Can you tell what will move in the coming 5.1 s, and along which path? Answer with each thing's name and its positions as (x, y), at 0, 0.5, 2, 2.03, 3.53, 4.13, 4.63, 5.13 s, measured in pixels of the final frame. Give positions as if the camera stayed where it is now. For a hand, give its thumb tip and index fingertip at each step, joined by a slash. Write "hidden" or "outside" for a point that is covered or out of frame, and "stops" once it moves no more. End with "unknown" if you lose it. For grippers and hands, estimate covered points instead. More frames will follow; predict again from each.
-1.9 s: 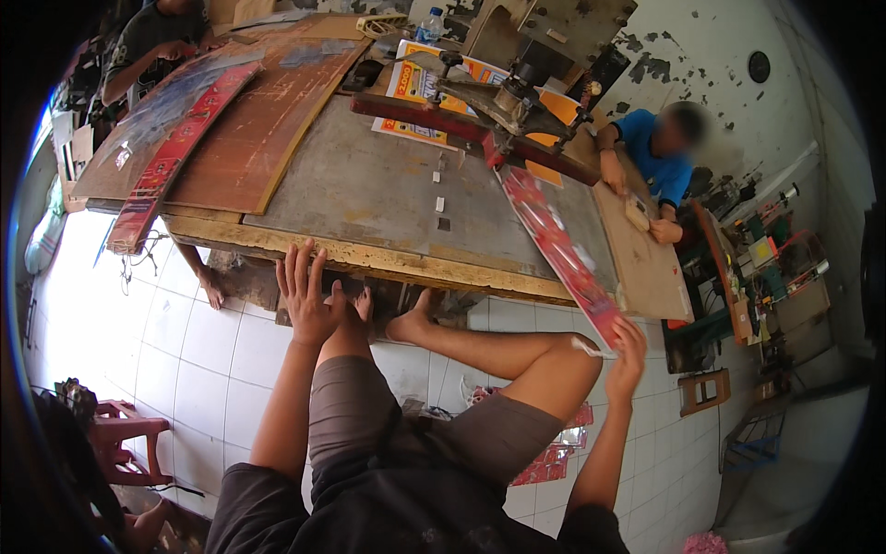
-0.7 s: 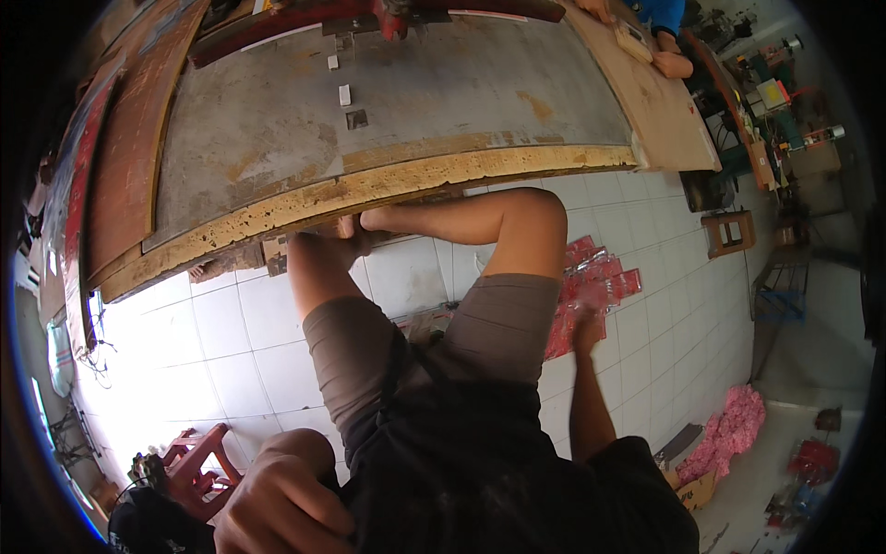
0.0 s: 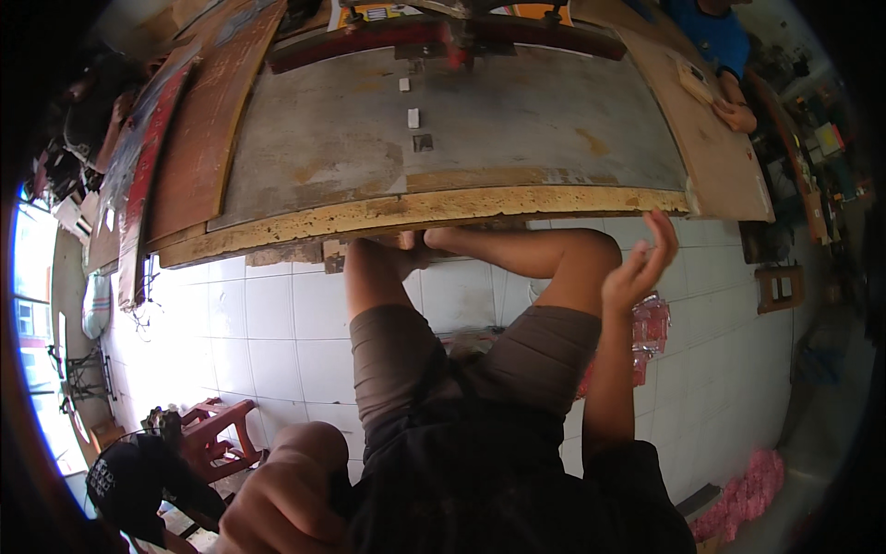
red printed packaging strip: (147, 173) (147, 173) (147, 173) (147, 173) (593, 266) (501, 245) stops
right hand: (643, 239)/(647, 213) (564, 216)/(562, 182) (570, 214)/(576, 181) (570, 213)/(576, 181) (634, 397)/(630, 357) (544, 347)/(552, 289) (552, 335)/(551, 291) (510, 188)/(515, 142)

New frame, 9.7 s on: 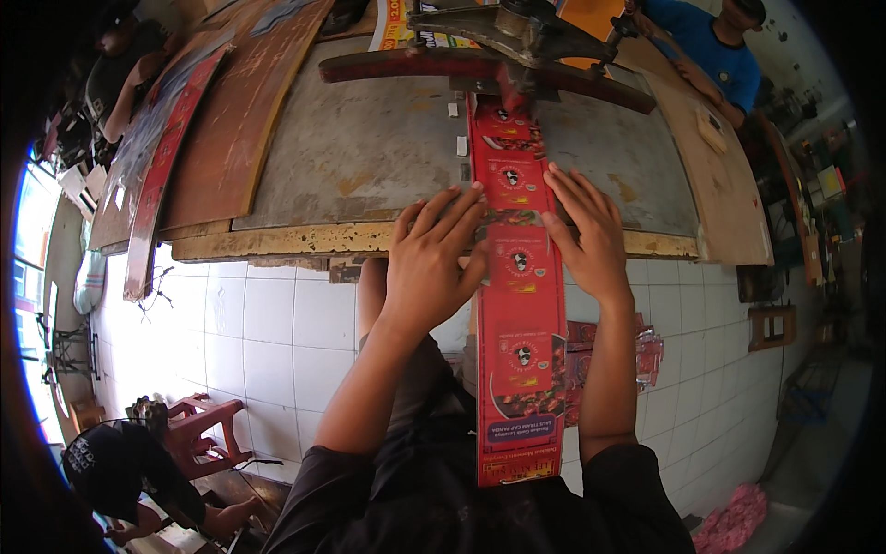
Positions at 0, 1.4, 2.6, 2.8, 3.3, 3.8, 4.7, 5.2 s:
red printed packaging strip: (521, 277) (495, 278) (511, 278) (511, 277) (514, 279) (510, 277) (489, 275) (487, 266)
left hand: (478, 244)/(480, 204) (455, 232)/(466, 197) (453, 259)/(470, 217) (453, 258)/(468, 218) (468, 265)/(469, 224) (477, 267)/(463, 228) (447, 248)/(453, 218) (452, 239)/(463, 209)
right hand: (545, 216)/(550, 174) (528, 211)/(541, 173) (633, 240)/(643, 197) (641, 199)/(641, 175) (630, 178)/(656, 143) (660, 154)/(660, 152) (701, 144)/(710, 130) (699, 153)/(708, 139)

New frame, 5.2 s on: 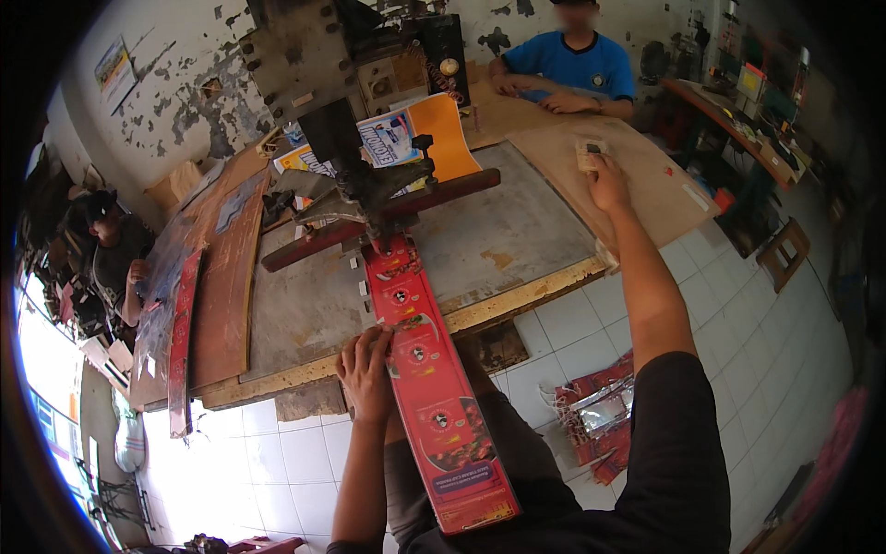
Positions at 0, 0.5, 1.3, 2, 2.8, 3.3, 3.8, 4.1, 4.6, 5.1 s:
red printed packaging strip: (421, 366) (450, 367) (453, 361) (457, 366) (457, 365) (464, 363) (469, 362) (465, 360) stops
small wooden block: (591, 155) (565, 201) (381, 269) (382, 264) (384, 262) (378, 267) stops
left hand: (388, 355)/(385, 331) (399, 355)/(403, 328) (400, 355)/(404, 326) (400, 358)/(404, 331) (399, 357)/(404, 330) (401, 359)/(405, 331) (406, 358)/(407, 331) (397, 370)/(403, 334) (362, 294)/(367, 268) (362, 294)/(365, 267)
right hand: (591, 171)/(593, 152) (581, 215)/(578, 194) (402, 299)/(389, 273) (400, 275)/(402, 242) (398, 265)/(405, 236) (400, 288)/(390, 272) (402, 284)/(394, 267) stops

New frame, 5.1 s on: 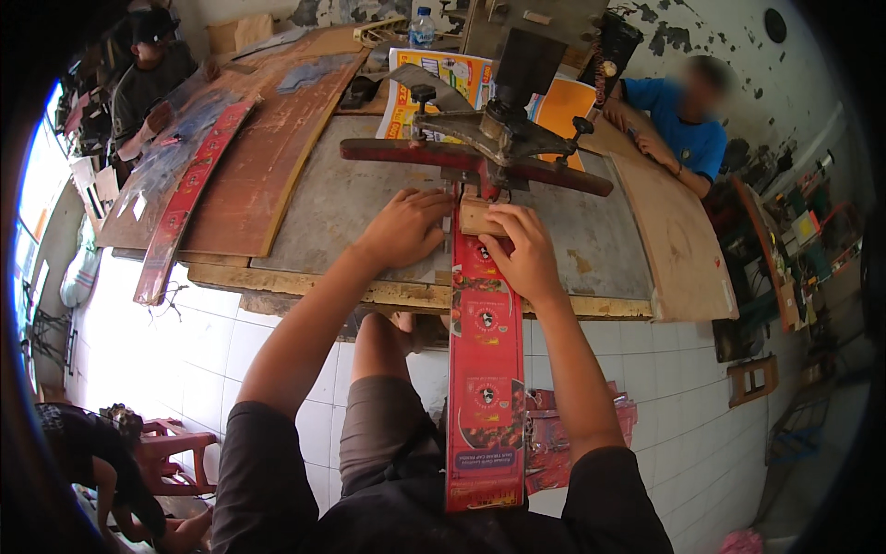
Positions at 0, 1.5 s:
red printed packaging strip: (487, 332) (472, 343)
small wooden block: (480, 216) (670, 201)
left hand: (436, 230)/(450, 204) (349, 308)/(313, 301)
right hand: (485, 239)/(493, 218) (667, 230)/(676, 221)

